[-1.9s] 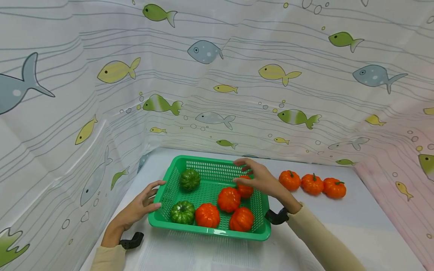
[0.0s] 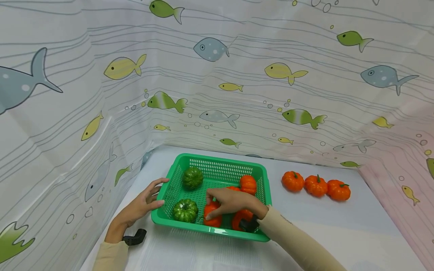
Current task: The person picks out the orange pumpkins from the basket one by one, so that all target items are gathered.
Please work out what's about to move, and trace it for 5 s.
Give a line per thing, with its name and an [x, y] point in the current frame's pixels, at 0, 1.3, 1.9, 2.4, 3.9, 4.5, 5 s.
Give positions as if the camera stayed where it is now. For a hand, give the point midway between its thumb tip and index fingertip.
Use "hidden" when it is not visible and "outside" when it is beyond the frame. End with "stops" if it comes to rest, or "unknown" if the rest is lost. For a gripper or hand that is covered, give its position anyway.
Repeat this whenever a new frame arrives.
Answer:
orange pumpkin: [213, 215] [216, 197] [232, 189] [247, 188] [297, 201] [300, 204] [302, 205]
right hand: [204, 213] [208, 196] [227, 188] [243, 187] [295, 199] [298, 202] [299, 204]

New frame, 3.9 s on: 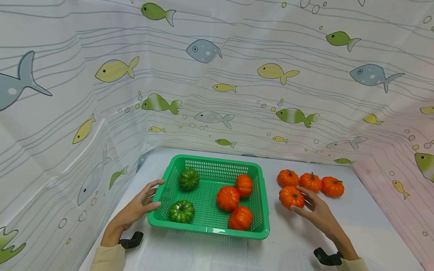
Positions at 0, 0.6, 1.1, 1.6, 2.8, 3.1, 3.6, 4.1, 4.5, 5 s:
right hand: [290, 196] [293, 200] [294, 202] [299, 194] [250, 177] [234, 179] [215, 189] [219, 202] [214, 201] [215, 204]

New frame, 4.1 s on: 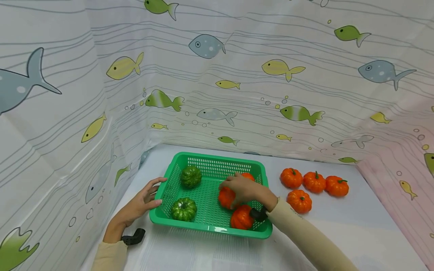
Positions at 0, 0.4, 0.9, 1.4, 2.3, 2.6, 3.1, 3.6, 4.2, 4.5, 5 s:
orange pumpkin: [229, 197] [225, 197] [230, 201] [231, 198] [230, 186] [237, 182] [253, 179] [267, 179] [288, 182] [302, 187] [320, 194]
right hand: [221, 201] [216, 199] [217, 203] [219, 204] [223, 187] [231, 182] [249, 179] [266, 179] [289, 183] [301, 186] [324, 194]

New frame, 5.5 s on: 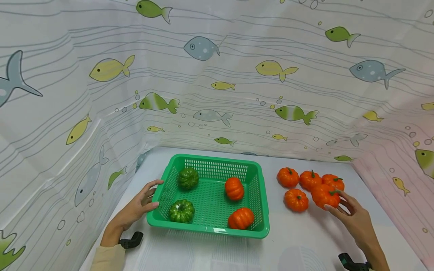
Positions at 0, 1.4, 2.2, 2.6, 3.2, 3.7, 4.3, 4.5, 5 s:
orange pumpkin: [325, 196] [320, 202] stops
right hand: [330, 197] [324, 202] [311, 186] [284, 178] [244, 176] [221, 187] [224, 193] [226, 192] [227, 191]

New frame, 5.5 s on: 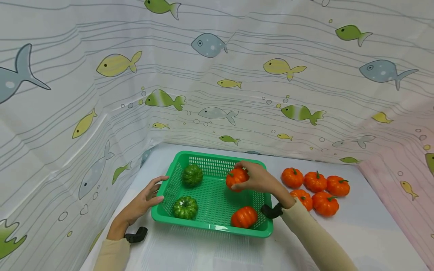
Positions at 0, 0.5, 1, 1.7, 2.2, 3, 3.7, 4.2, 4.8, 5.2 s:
orange pumpkin: [237, 179] [243, 178] [256, 177] [279, 179] [300, 185] [338, 198] [358, 199] [356, 205] [352, 207] [354, 208]
right hand: [230, 177] [237, 176] [251, 175] [276, 177] [297, 183] [337, 195] [359, 196] [357, 202] [352, 203] [356, 197]

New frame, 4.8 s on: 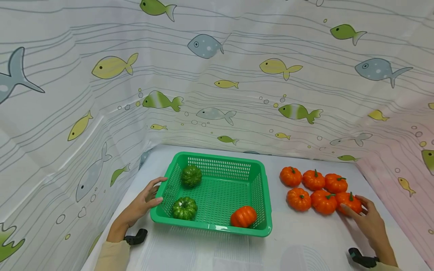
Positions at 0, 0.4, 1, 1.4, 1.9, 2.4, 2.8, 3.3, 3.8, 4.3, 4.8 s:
orange pumpkin: [243, 217] [243, 217] [243, 217] [243, 217] [243, 217] [243, 217] [241, 215] [239, 209] [240, 205] [230, 202] [225, 202]
right hand: [350, 201] [354, 194] [314, 177] [284, 174] [253, 182] [234, 206] [231, 209] [225, 203] [229, 200] [221, 206] [218, 205]

